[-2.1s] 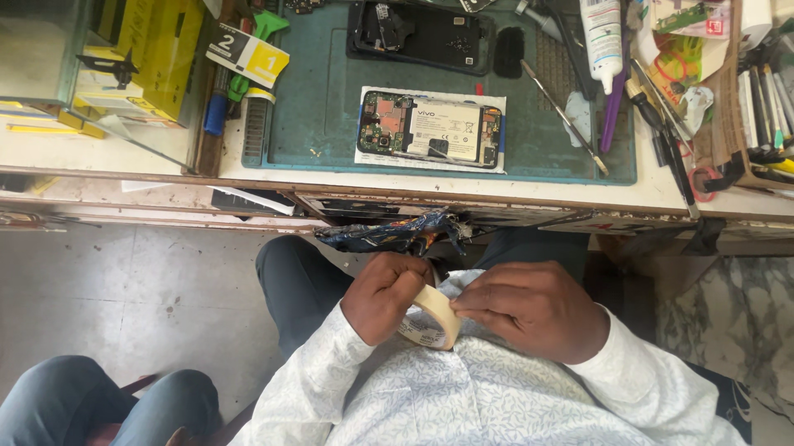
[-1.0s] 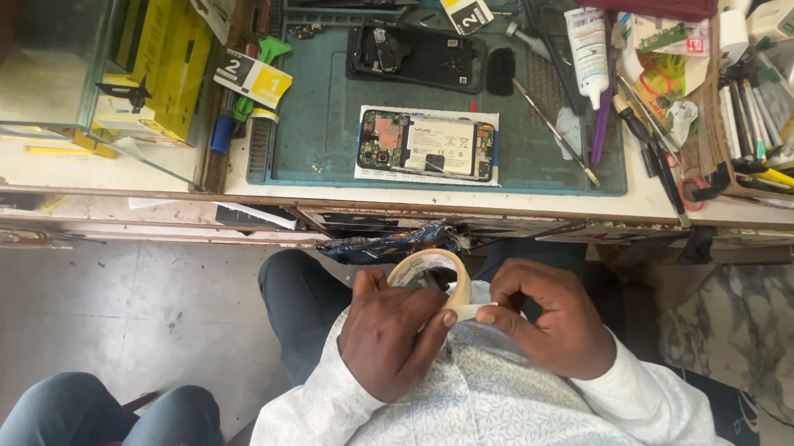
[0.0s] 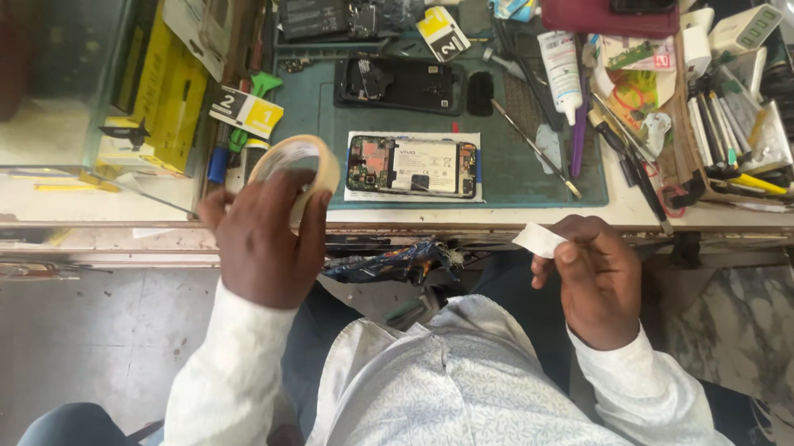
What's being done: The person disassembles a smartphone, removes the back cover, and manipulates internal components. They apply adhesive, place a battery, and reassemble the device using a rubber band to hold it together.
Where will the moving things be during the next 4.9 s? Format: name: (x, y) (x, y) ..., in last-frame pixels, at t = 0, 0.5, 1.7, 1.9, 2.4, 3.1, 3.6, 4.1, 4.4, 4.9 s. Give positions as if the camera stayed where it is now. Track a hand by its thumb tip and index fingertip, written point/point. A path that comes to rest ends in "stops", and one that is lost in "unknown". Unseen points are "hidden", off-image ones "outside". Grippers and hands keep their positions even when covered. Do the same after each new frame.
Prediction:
roll of masking tape: (294, 180) (278, 99) stops
piece of masking tape: (540, 240) (539, 194) (436, 100) (432, 111) (427, 164) (432, 164) hidden hidden hidden hidden
left hand: (318, 189)/(311, 181) (328, 134)/(322, 113) (421, 218)/(418, 170) (421, 220)/(418, 170) (424, 222)/(417, 172) (423, 225)/(417, 170) (424, 222)/(415, 168) stops
right hand: (566, 252)/(556, 248) (533, 223)/(547, 200) (435, 166)/(447, 117) (438, 162)/(446, 128) (437, 172)/(446, 167) (433, 169)/(449, 166) (434, 166)/(455, 163) (432, 166)/(456, 162) (432, 166)/(461, 139) (438, 167)/(444, 126)

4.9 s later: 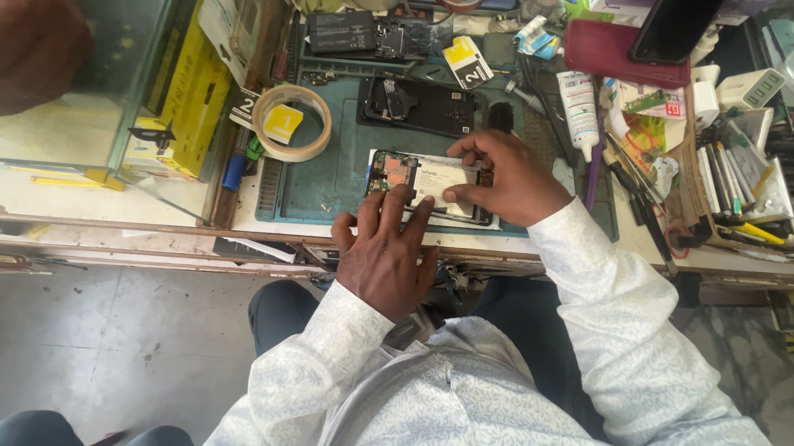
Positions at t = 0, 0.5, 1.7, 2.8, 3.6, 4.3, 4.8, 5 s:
small black speaker module: hidden hidden (409, 91) (538, 200) (500, 190) stops
left hand: (430, 254)/(422, 199) (433, 255)/(423, 198) (398, 275)/(388, 234) (472, 240)/(469, 214) (477, 225)/(449, 150) (491, 217)/(449, 152) (495, 217)/(465, 146) (496, 218)/(488, 160)
right hand: (448, 197)/(456, 157) (450, 204)/(446, 151) (406, 90)/(415, 78) (528, 217)/(532, 202) (494, 211)/(495, 172) (495, 209)/(496, 175) (499, 211)/(503, 174) (502, 208)/(506, 180)

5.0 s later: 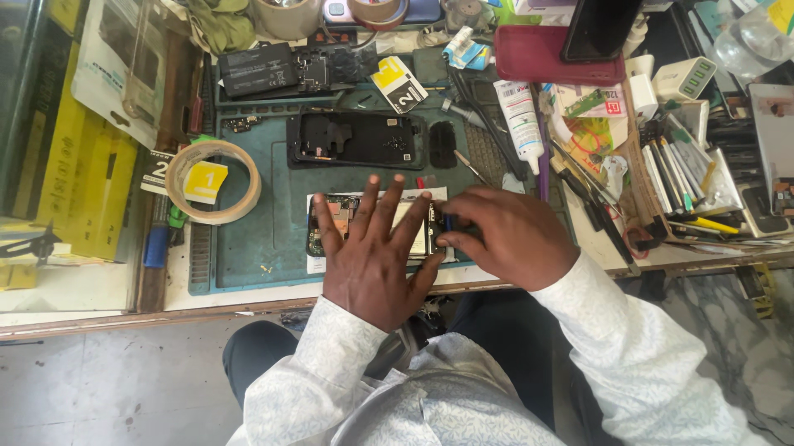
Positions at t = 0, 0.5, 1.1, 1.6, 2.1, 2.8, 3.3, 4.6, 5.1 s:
black motherboard cover plate: (324, 136) (324, 136) (324, 136) (324, 136) (324, 136) (320, 132) (303, 124) (353, 234) (367, 238)
black phone mid-frame: (356, 140) (356, 140) (364, 138) (377, 128) (436, 126) (453, 150) (453, 142) (387, 131) (387, 131)
left hand: (440, 254)/(421, 195) (434, 255)/(426, 203) (438, 257)/(429, 203) (438, 258)/(426, 205) (437, 255)/(418, 194) (331, 163)/(297, 123) (322, 153)/(287, 108) (354, 271)/(333, 205) (379, 290)/(349, 187)
right hand: (446, 241)/(446, 210) (462, 192)/(447, 179) (414, 178)/(399, 103) (410, 166)/(397, 95) (474, 177)/(476, 90) (489, 207)/(494, 120) (488, 195)/(495, 108) (395, 267)/(369, 204) (388, 243)/(380, 218)

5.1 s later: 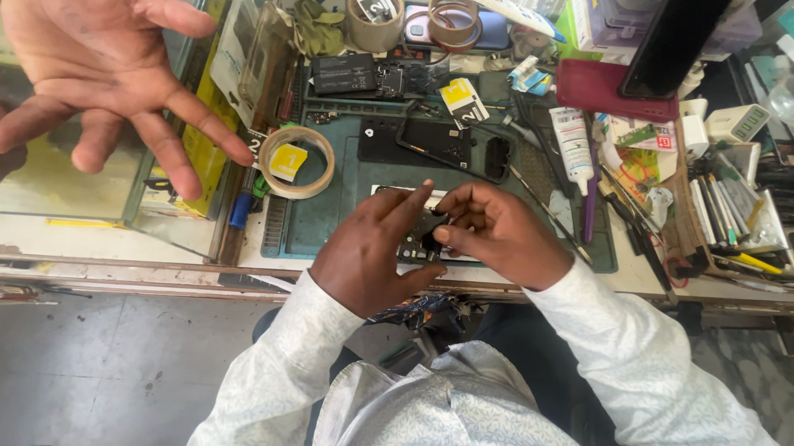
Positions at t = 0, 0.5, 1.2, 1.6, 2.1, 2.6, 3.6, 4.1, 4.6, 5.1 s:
opened smartphone: (429, 235) (429, 235) (445, 224) (475, 223) (473, 220) (472, 222) (467, 226) stops
black motherboard cover plate: (424, 230) (434, 208) (422, 206) (443, 211) (444, 210) (442, 209) stops
left hand: (435, 273)/(426, 178) (404, 263)/(387, 168) (401, 247)/(389, 207) (425, 242)/(416, 204) (426, 246)/(414, 205) (427, 246)/(412, 206) (425, 247)/(412, 207) (424, 246)/(411, 207) (421, 243)/(408, 216) (420, 241)/(413, 209)
right hand: (446, 236)/(440, 214) (443, 201)/(438, 179) (430, 203)/(426, 181) (451, 205)/(447, 185) (452, 204)/(450, 186) (445, 206)/(444, 185) (438, 221)/(445, 184) stops

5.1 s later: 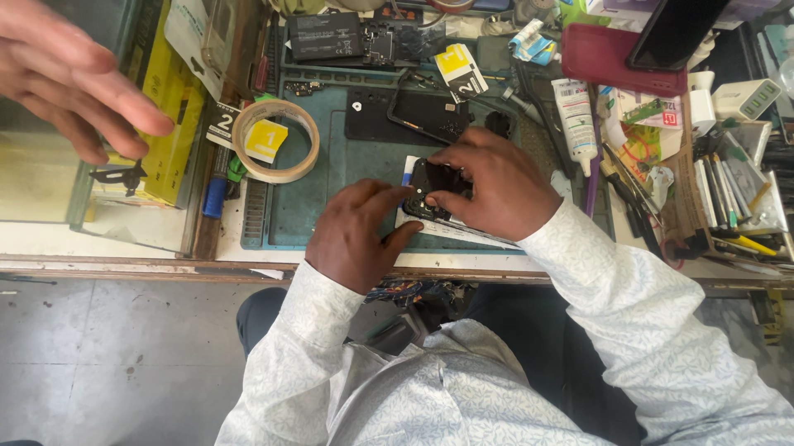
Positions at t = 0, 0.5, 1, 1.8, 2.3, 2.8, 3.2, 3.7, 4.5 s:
left hand: (414, 228)/(406, 192) (420, 228)/(414, 194) (423, 230)/(418, 198) (424, 229)/(420, 190) (426, 229)/(422, 194) (426, 229)/(429, 189) (425, 224)/(426, 191) (457, 258)/(430, 183) (475, 278)/(431, 187)
right hand: (437, 202)/(438, 160) (436, 203)/(437, 170) (442, 208)/(432, 173) (474, 195)/(450, 173) (477, 196)/(450, 174) (456, 199)/(452, 178) (456, 209)/(451, 196) (473, 220)/(457, 189) (466, 193)/(442, 171)

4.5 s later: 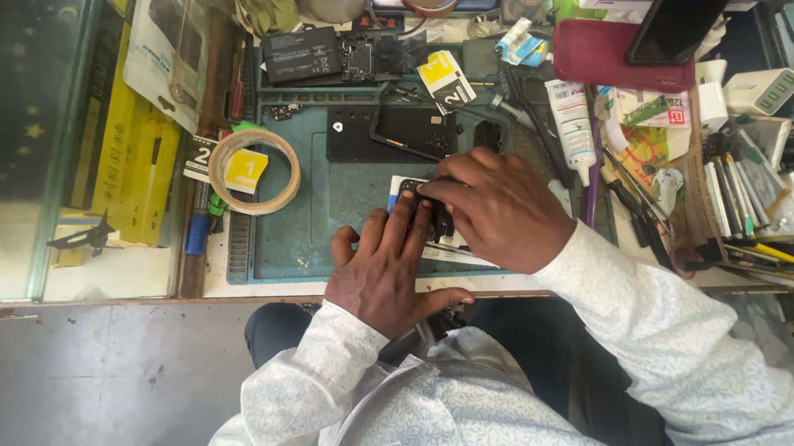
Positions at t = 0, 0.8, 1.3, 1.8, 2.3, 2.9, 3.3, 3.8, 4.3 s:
black motherboard cover plate: (427, 208) (428, 225) (425, 243) (429, 257) (404, 277) stops
black phone mid-frame: (431, 126) (436, 132) (439, 127) (482, 150) (461, 229) (460, 232) (460, 231) (453, 228) (464, 220)
left hand: (469, 303)/(418, 208) (469, 304)/(419, 210) (464, 303)/(417, 206) (461, 297)/(415, 205) (401, 279)/(355, 209) (383, 254)/(378, 215) (385, 254)/(384, 220) (392, 258)/(382, 215) (450, 290)/(425, 241)
right hand: (454, 214)/(427, 192) (472, 183)/(472, 109) (478, 175)/(481, 99) (516, 210)/(518, 133) (503, 272)/(496, 200) (501, 275)/(493, 203) (497, 280)/(490, 201) (493, 273)/(480, 187) (499, 268)/(499, 175)

